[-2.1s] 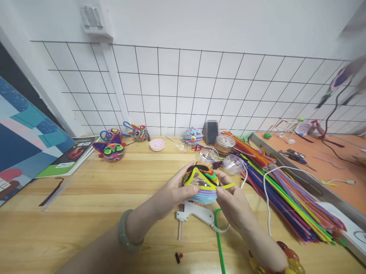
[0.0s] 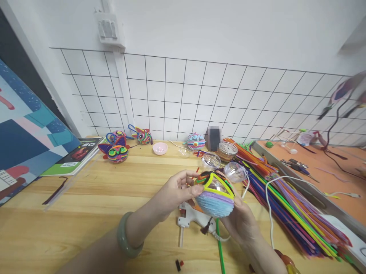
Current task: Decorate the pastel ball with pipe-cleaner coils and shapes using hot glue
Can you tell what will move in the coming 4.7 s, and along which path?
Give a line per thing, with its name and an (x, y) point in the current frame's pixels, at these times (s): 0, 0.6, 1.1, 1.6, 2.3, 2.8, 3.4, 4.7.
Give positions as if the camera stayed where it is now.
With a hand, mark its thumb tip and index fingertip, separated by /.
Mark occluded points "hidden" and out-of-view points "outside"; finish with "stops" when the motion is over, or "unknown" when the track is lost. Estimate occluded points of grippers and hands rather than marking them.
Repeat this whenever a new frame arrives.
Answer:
pastel ball decorated with pipe cleaners: (215, 194) (215, 194) (216, 194) (217, 189) (207, 193) (192, 178) (170, 160) (159, 154)
left hand: (205, 187)/(201, 178) (204, 189)/(202, 178) (200, 185)/(201, 176) (202, 183)/(202, 173) (218, 210)/(196, 166) (197, 191)/(177, 151) (175, 168)/(161, 143) (157, 148)/(158, 149)
right hand: (232, 197)/(216, 174) (234, 196)/(218, 172) (230, 205)/(230, 176) (228, 199)/(231, 174) (215, 207)/(224, 177) (214, 202)/(222, 168) (216, 188)/(214, 196) (212, 183)/(212, 184)

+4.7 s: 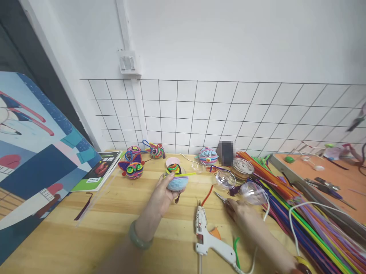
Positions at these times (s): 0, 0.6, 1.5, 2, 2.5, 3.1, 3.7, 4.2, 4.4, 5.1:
pastel ball decorated with pipe cleaners: (176, 179) (178, 181) (183, 184) (189, 187) (187, 189) (185, 188) (190, 189) (199, 196) (202, 200) (210, 202)
red-handled scissors: (226, 203) (211, 218) (209, 226) (209, 225) (204, 217) (205, 201) (235, 212) (239, 213) (241, 214) (255, 218)
left hand: (175, 174)/(175, 172) (173, 172)/(182, 172) (184, 187)/(173, 166) (191, 191)/(178, 170) (191, 188)/(182, 177) (185, 183)/(182, 178) (188, 185)/(186, 176) (204, 199)/(195, 180) (208, 206)/(198, 183) (198, 194)/(201, 183)
right hand: (229, 206)/(228, 206) (217, 228)/(202, 204) (212, 224)/(204, 208) (211, 221)/(205, 204) (206, 215)/(203, 202) (209, 205)/(205, 193) (241, 218)/(236, 217) (222, 210)/(221, 187) (212, 212)/(214, 186) (220, 206)/(219, 187)

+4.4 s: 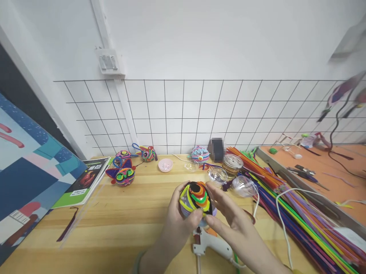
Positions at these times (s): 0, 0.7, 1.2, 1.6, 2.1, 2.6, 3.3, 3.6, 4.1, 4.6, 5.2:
pastel ball decorated with pipe cleaners: (196, 202) (203, 203) (207, 201) (207, 200) (198, 203) (196, 202) (205, 207) (211, 211) (220, 199) (228, 188) (222, 189)
red-handled scissors: (232, 210) (244, 217) stops
left hand: (201, 207)/(191, 184) (191, 196)/(194, 183) (193, 194)/(195, 184) (202, 204)/(189, 183) (201, 202)/(192, 183) (200, 199)/(194, 184) (210, 218)/(196, 183) (216, 232)/(198, 186) (202, 202)/(201, 192) (192, 192)/(188, 198) (208, 212)/(206, 222)
right hand: (206, 214)/(207, 186) (214, 206)/(211, 186) (221, 198)/(214, 184) (222, 199)/(219, 183) (213, 210)/(215, 187) (210, 208)/(212, 188) (214, 219)/(221, 191) (221, 227)/(231, 196) (231, 204)/(231, 185) (242, 185)/(227, 179) (237, 188)/(227, 175)

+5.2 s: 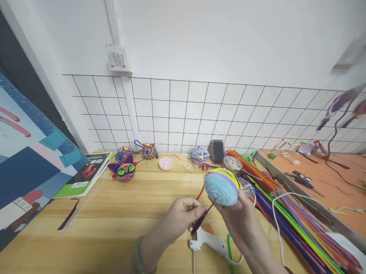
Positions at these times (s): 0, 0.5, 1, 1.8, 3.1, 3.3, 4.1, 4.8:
pastel ball decorated with pipe cleaners: (222, 187) (242, 183) (234, 184) (220, 188) (211, 194) (223, 191) (220, 195) (217, 200)
left hand: (208, 207)/(205, 218) (165, 172)/(162, 176) (146, 165)/(145, 168) (174, 181)/(177, 188) (198, 207)/(196, 216) (178, 186)/(178, 195) (185, 188)/(182, 175) (215, 217)/(205, 183)
right hand: (236, 187)/(227, 175) (258, 180)/(237, 172) (250, 181)/(233, 172) (230, 186)/(217, 180) (222, 191)/(212, 192) (233, 189)/(218, 184) (229, 202)/(234, 182) (216, 217)/(240, 194)

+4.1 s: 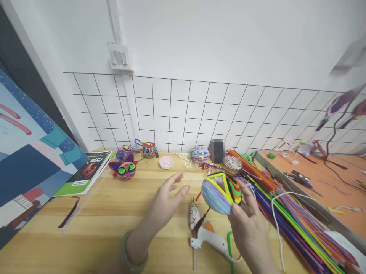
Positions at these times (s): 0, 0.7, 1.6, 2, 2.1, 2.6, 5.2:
pastel ball decorated with pipe cleaners: (221, 193) (218, 198) (200, 196) (205, 207) (206, 206) (205, 204) (180, 182)
left hand: (186, 186)/(183, 173) (216, 214)/(206, 182) (188, 197)/(193, 183) (194, 196)/(202, 190) (195, 193)/(203, 189) (195, 190)/(205, 189) (171, 172)/(177, 168)
right hand: (230, 200)/(235, 181) (218, 215)/(241, 192) (213, 223)/(226, 193) (206, 226)/(216, 196) (205, 223)/(217, 196) (200, 219)/(216, 192) unknown

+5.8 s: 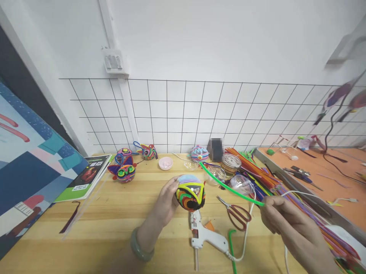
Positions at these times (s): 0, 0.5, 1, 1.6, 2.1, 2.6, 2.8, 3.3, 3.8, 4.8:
pastel ball decorated with pipe cleaners: (190, 193) (191, 195) (193, 199) (192, 201) (195, 206) (199, 212) stops
green pipe cleaner: (237, 193) (230, 203) (223, 213) (224, 223) (220, 223) (224, 225) (227, 223) (226, 224) (207, 212) (206, 217)
left hand: (180, 181)/(187, 178) (180, 183)/(189, 183) (181, 184)/(193, 184) (189, 189)/(191, 184) (196, 195)/(195, 188) (195, 191)/(203, 194) (196, 194)/(204, 196) (205, 207)/(204, 196) (200, 199)/(202, 193) (201, 199)/(206, 196)
right hand: (265, 208)/(265, 216) (259, 210)/(259, 223) (251, 220)/(255, 236) (248, 226)/(248, 236) (214, 221)/(202, 210) (216, 222)/(204, 216) (217, 222)/(204, 219) (217, 223)/(206, 220) (222, 225)/(211, 217) (223, 230)/(212, 228)

